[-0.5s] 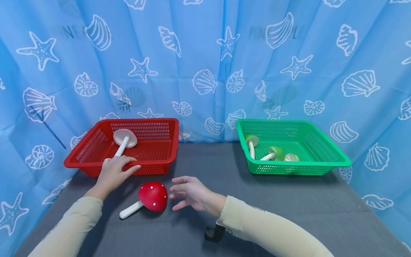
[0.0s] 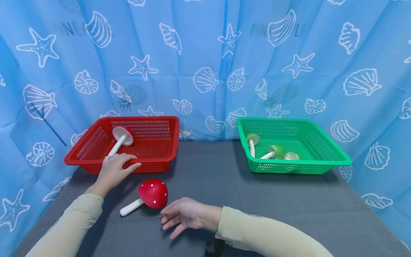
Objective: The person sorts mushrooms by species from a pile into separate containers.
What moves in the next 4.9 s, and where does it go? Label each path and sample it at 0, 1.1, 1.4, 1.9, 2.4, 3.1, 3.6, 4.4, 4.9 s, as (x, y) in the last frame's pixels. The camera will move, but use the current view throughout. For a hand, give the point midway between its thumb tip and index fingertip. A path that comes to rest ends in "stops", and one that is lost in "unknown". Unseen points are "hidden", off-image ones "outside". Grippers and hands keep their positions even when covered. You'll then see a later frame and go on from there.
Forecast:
red spotted toy mushroom: (148, 197) (146, 189) (145, 187) (144, 183) (145, 182) (159, 187) (166, 170) (170, 144) (168, 133)
right hand: (165, 214) (153, 203) (150, 194) (146, 186) (148, 182) (161, 186) (168, 169) (173, 144) (173, 133)

